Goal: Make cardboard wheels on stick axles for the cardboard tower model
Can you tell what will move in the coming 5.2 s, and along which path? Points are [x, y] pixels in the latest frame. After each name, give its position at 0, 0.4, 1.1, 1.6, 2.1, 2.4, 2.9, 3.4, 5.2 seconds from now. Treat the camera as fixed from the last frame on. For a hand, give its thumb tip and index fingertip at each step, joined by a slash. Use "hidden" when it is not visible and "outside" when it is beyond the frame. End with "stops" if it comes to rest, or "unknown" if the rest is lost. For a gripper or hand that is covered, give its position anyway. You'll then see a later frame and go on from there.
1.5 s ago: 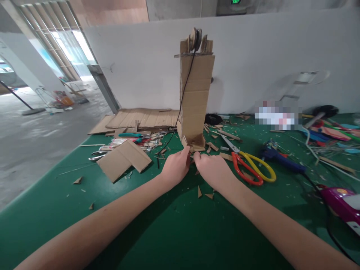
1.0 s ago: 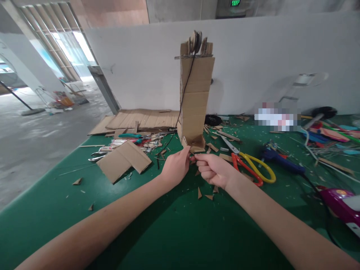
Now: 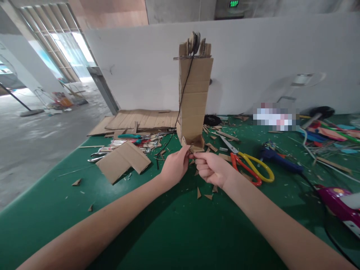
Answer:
red and yellow scissors: [245, 163] [245, 163] [245, 163] [245, 163] [245, 163] [245, 163] [245, 163] [245, 163] [265, 138]
round cardboard wheel: hidden [190, 150] [182, 151] [181, 140] [192, 159] [193, 160] [194, 162] [190, 165] hidden
thin metal awl: [192, 154] [194, 153] [189, 156] [202, 155] hidden hidden hidden [213, 156] [213, 156]
left hand: [185, 156]/[191, 148] [192, 156]/[200, 142] [182, 158]/[188, 155] [186, 151]/[196, 134] [193, 170]/[207, 156] [194, 168]/[201, 167] [194, 166]/[193, 165] [188, 163]/[187, 165] [219, 132]/[220, 132]
right hand: [194, 155]/[194, 159] [194, 156]/[195, 166] [207, 162]/[196, 158] [212, 159]/[205, 151] [200, 171]/[193, 157] [201, 167]/[194, 161] [200, 166]/[196, 161] [209, 163]/[205, 158] [254, 129]/[260, 133]

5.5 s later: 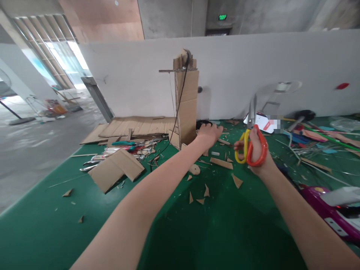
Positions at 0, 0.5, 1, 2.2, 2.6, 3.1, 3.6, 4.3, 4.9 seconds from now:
red and yellow scissors: [251, 141] [211, 157] [204, 164] [202, 172] [202, 170] [201, 165] [201, 169] [232, 150] [223, 154]
short wooden stick: hidden [175, 128] [175, 131] [186, 142] [183, 141] [180, 141] [183, 138] hidden hidden
left hand: [213, 136]/[219, 132] [174, 136]/[173, 138] [175, 139]/[171, 142] [180, 149]/[178, 155] [178, 148]/[176, 154] [178, 146]/[176, 151] [177, 145]/[175, 151] [140, 145]/[139, 146] [135, 131]/[133, 131]
right hand: [250, 127]/[244, 137] [203, 160]/[204, 150] [198, 171]/[201, 156] [192, 170]/[203, 174] [194, 168]/[202, 172] [192, 167]/[200, 170] [189, 172]/[196, 158] [223, 150]/[233, 156] [222, 151]/[226, 142]

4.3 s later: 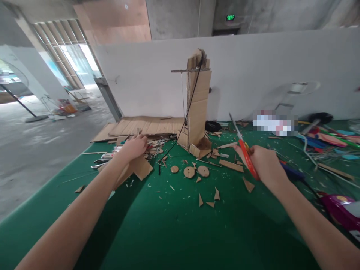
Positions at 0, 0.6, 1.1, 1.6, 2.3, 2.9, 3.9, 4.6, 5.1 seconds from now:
red and yellow scissors: [245, 151] [235, 155] [242, 159] stops
teal-handled cutting pliers: [138, 140] [140, 138] [205, 165] [210, 167] [215, 160] [213, 161] [211, 163] stops
short wooden stick: hidden hidden [210, 142] [210, 140] [201, 145] [200, 144] [205, 150] stops
left hand: [149, 143]/[148, 144] [145, 130]/[143, 130] [204, 148]/[201, 151] [205, 148]/[201, 150] [195, 154]/[195, 156] [194, 153]/[193, 156] [199, 158]/[196, 164] stops
right hand: [235, 151]/[245, 158] [234, 153]/[238, 143] [195, 170]/[201, 143] [217, 159]/[196, 160] [209, 165]/[206, 155] [206, 165]/[203, 155] [206, 166]/[198, 158] stops

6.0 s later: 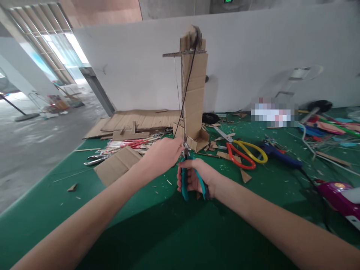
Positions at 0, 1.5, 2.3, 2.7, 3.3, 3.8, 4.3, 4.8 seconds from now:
right hand: [179, 165]/[179, 171] [184, 156]/[176, 173] [182, 164]/[177, 174] [180, 166]/[176, 179] [180, 173]/[179, 179] [180, 170]/[173, 176] [180, 174]/[172, 174] [179, 179]/[171, 176]

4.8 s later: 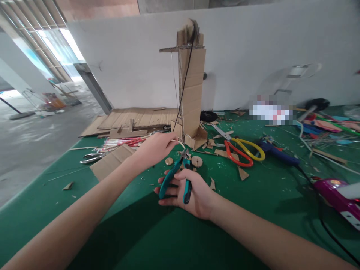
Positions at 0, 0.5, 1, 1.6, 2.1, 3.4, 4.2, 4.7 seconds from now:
teal-handled cutting pliers: [181, 172] [180, 174] [180, 173] [184, 166] [185, 164] [187, 163] [188, 158] [187, 156]
short wooden stick: [179, 142] [180, 143] [178, 141] [186, 140] [187, 140] [184, 143] [187, 137] [184, 138]
left hand: [177, 141]/[176, 146] [177, 143]/[175, 147] [176, 142]/[175, 146] [178, 143]/[180, 146] [179, 145]/[179, 151] [175, 144]/[173, 150] [178, 142]/[173, 148] [176, 139]/[164, 149]
right hand: [176, 176]/[168, 173] [172, 181]/[166, 175] [171, 180]/[168, 173] [171, 175]/[171, 172] [174, 169]/[175, 166] [178, 170]/[181, 171] [179, 165]/[178, 161] [180, 165]/[178, 162]

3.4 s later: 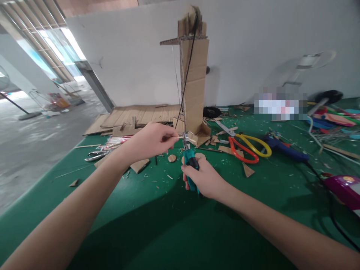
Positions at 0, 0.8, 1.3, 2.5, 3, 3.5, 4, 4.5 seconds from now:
teal-handled cutting pliers: [190, 160] [191, 155] [190, 153] [192, 154] [194, 154] [193, 153] [197, 150] [199, 149]
short wooden stick: [186, 139] [190, 133] [186, 134] [188, 134] [190, 134] [190, 133] [191, 129] [194, 129]
left hand: [178, 140]/[175, 147] [181, 138]/[175, 144] [178, 135]/[166, 145] [179, 139]/[171, 146] [174, 139]/[176, 140] [183, 137]/[175, 144] [182, 133]/[175, 143] [186, 134]/[182, 145]
right hand: [181, 166]/[184, 168] [181, 162]/[181, 158] [183, 161]/[180, 159] [183, 160]/[182, 161] [184, 158]/[185, 163] [184, 159]/[183, 159] [189, 154]/[193, 158] [190, 153]/[192, 156]

